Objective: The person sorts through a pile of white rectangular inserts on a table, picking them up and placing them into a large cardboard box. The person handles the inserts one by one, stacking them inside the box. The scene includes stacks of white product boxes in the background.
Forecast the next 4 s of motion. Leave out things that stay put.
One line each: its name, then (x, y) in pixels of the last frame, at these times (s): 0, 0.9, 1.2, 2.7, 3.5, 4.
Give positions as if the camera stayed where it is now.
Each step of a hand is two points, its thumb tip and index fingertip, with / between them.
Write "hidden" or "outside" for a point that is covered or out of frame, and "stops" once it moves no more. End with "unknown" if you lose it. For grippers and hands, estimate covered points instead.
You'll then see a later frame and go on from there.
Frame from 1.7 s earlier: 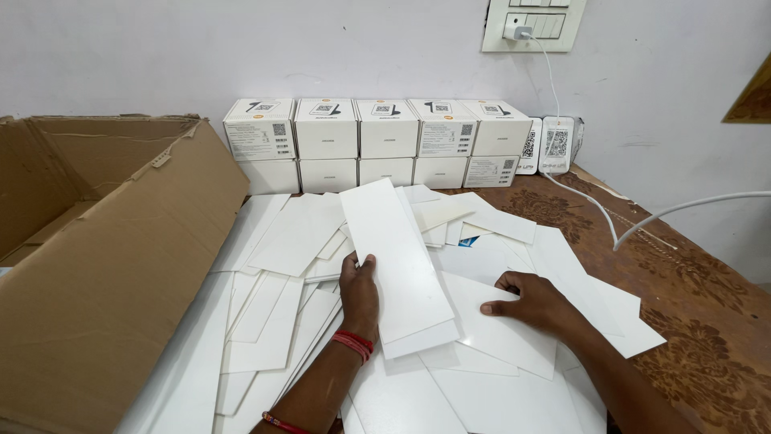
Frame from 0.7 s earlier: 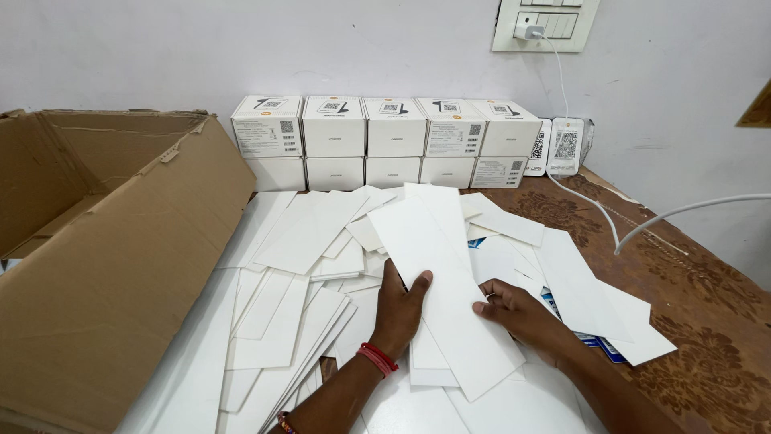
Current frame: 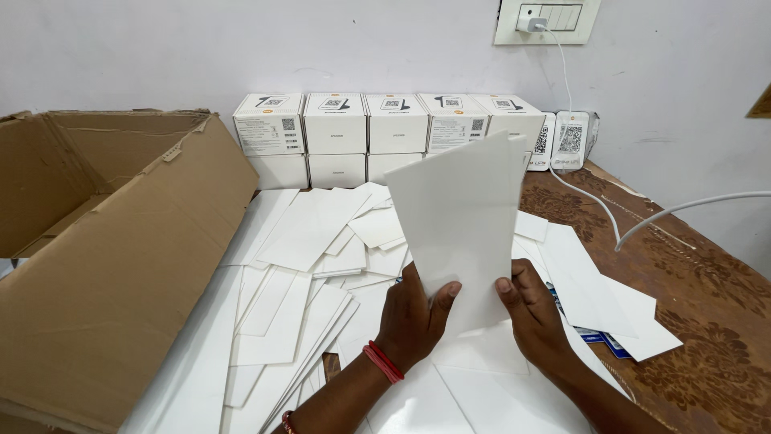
stack of white inserts: (460, 235) (349, 217) (366, 221) (374, 234) (372, 228) (464, 266)
white rectangular insert: hidden hidden (463, 298) (475, 283) (583, 214) (467, 269)
left hand: (458, 285)/(433, 260) (353, 233)/(356, 233) (368, 237)/(371, 235) (369, 245)/(376, 247) (371, 243)/(374, 243) (457, 283)/(450, 283)
right hand: (500, 280)/(487, 278) (440, 382)/(428, 357) (481, 316)/(490, 283) (499, 302)/(508, 272) (606, 232)/(592, 247) (486, 279)/(479, 270)

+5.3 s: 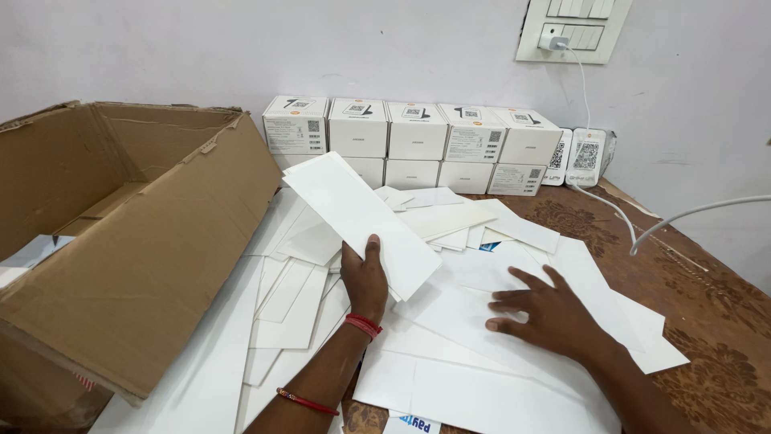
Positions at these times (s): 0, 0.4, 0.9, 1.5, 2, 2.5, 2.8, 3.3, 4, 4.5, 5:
stack of white inserts: (361, 224) (373, 229) (420, 245) (505, 300) (496, 224) (492, 231) (500, 231) (482, 221) (245, 60) (63, 163) (83, 233)
white rectangular insert: (488, 328) (514, 323) (537, 305) (509, 300) hidden hidden hidden hidden hidden hidden hidden
left hand: (373, 238)/(368, 230) (378, 239)/(379, 236) (412, 249)/(416, 247) (513, 329)/(493, 302) (465, 279)/(447, 269) (458, 271)/(445, 255) (460, 269)/(449, 263) (453, 278)/(437, 264) (249, 90)/(246, 70) (49, 147)/(75, 139) (87, 218)/(105, 223)
right hand: (487, 329)/(492, 312) (506, 320)/(522, 297) (549, 265)/(539, 272) (524, 267)/(512, 266) (489, 292)/(476, 279) (497, 284)/(486, 286) (498, 284)/(487, 286) (480, 302)/(483, 281) (321, 91)/(322, 91) (89, 144)/(99, 140) (102, 195)/(121, 195)

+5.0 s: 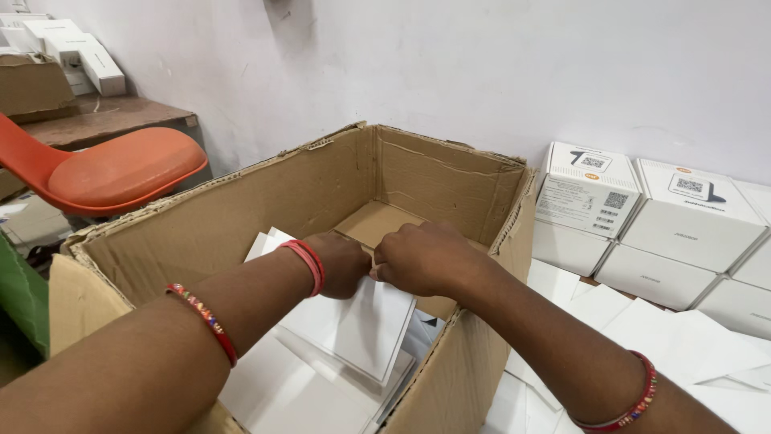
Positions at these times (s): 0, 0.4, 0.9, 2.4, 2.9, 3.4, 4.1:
stack of white inserts: (341, 307) (330, 347) (330, 351) hidden hidden hidden hidden
left hand: (343, 279)/(354, 283) (335, 306)/(339, 308) (337, 302)/(338, 311) outside outside outside outside
right hand: (375, 278)/(389, 275) (366, 279)/(377, 271) (368, 277)/(378, 268) outside outside outside outside

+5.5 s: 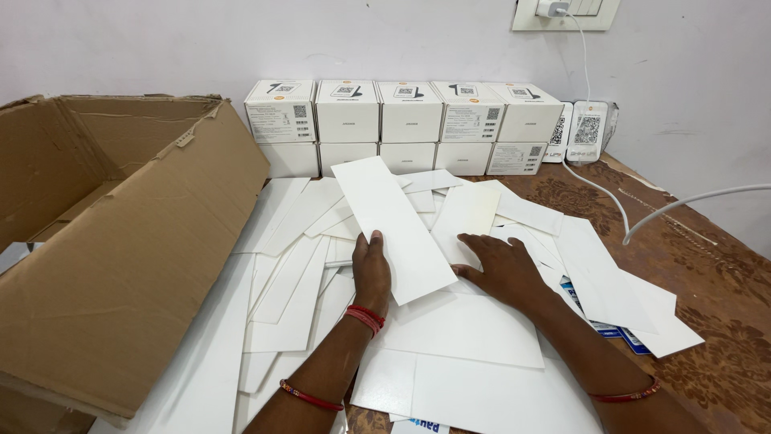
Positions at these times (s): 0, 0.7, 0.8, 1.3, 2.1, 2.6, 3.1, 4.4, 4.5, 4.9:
white rectangular insert: (393, 229) (392, 228) (394, 228) (395, 228) (395, 228) (394, 228) (381, 241) (402, 240) stops
cream rectangular insert: (465, 223) (469, 216) (471, 223) (482, 219) (496, 221) (478, 162) (386, 234) (400, 240) stops
left hand: (375, 233)/(382, 228) (374, 231)/(385, 231) (375, 231)/(385, 231) (376, 232)/(387, 232) (377, 230)/(388, 231) (377, 229)/(385, 228) (380, 232)/(384, 232) (397, 240)/(392, 234) stops
right hand: (456, 269)/(464, 236) (478, 232)/(485, 239) (483, 231)/(496, 251) (473, 261)/(506, 224) (496, 237)/(534, 219) (482, 231)/(506, 205) (430, 297)/(427, 257) (465, 260)/(489, 231) (468, 262)/(496, 233) (484, 254)/(509, 227)

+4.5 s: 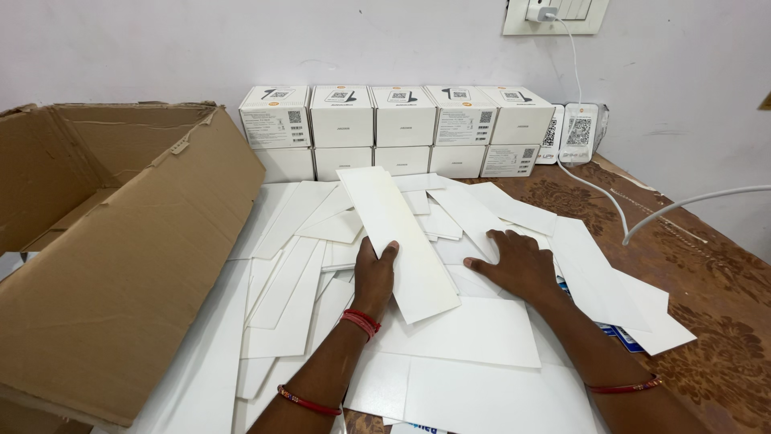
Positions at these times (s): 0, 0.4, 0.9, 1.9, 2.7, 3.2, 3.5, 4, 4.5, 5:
white rectangular insert: (400, 244) (402, 245) (393, 240) (382, 243) (396, 239) (399, 240) (409, 231) (439, 244) stops
white rectangular insert: (479, 221) (484, 224) (491, 182) (401, 240) (400, 238) hidden hidden hidden hidden hidden
white rectangular insert: hidden hidden hidden (509, 240) (509, 240) (509, 240) (509, 240) (509, 240) (518, 235) (525, 229)
left hand: (394, 244)/(391, 237) (394, 243)/(394, 242) (382, 239)/(387, 239) (370, 239)/(378, 244) (403, 248)/(387, 238) (403, 248)/(391, 239) (411, 236)/(405, 231) (437, 248)/(430, 242) stops
right hand: (466, 265)/(494, 236) (482, 257)/(507, 230) (494, 230)/(521, 209) (431, 299)/(431, 237) (469, 251)/(474, 223) (546, 252)/(566, 235) (546, 259)/(573, 245) (542, 242)/(572, 216) (525, 235)/(532, 228) (520, 231)/(527, 223)

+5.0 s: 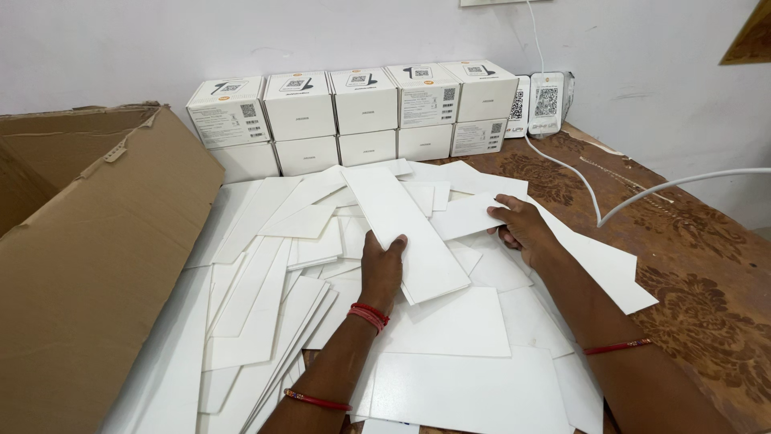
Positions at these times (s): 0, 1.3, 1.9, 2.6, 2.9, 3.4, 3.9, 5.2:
white rectangular insert: (467, 217) (513, 197) (526, 191) (460, 185) (380, 216) (396, 234) (396, 231) (413, 234)
white rectangular insert: hidden hidden hidden (585, 260) (585, 260) (585, 260) (585, 260) (430, 218)
left hand: (403, 237)/(396, 233) (398, 235)/(394, 233) (393, 228)/(394, 232) (386, 224)/(388, 229) (383, 226)/(377, 229) (393, 236)/(382, 228) (393, 236)/(383, 235) (397, 238)/(390, 239)
right hand: (490, 210)/(497, 201) (578, 199)/(582, 185) (602, 201)/(600, 195) (530, 195)/(530, 191) (443, 221)/(464, 193) (454, 212)/(463, 239) (478, 230)/(493, 213) (436, 226)/(439, 220)

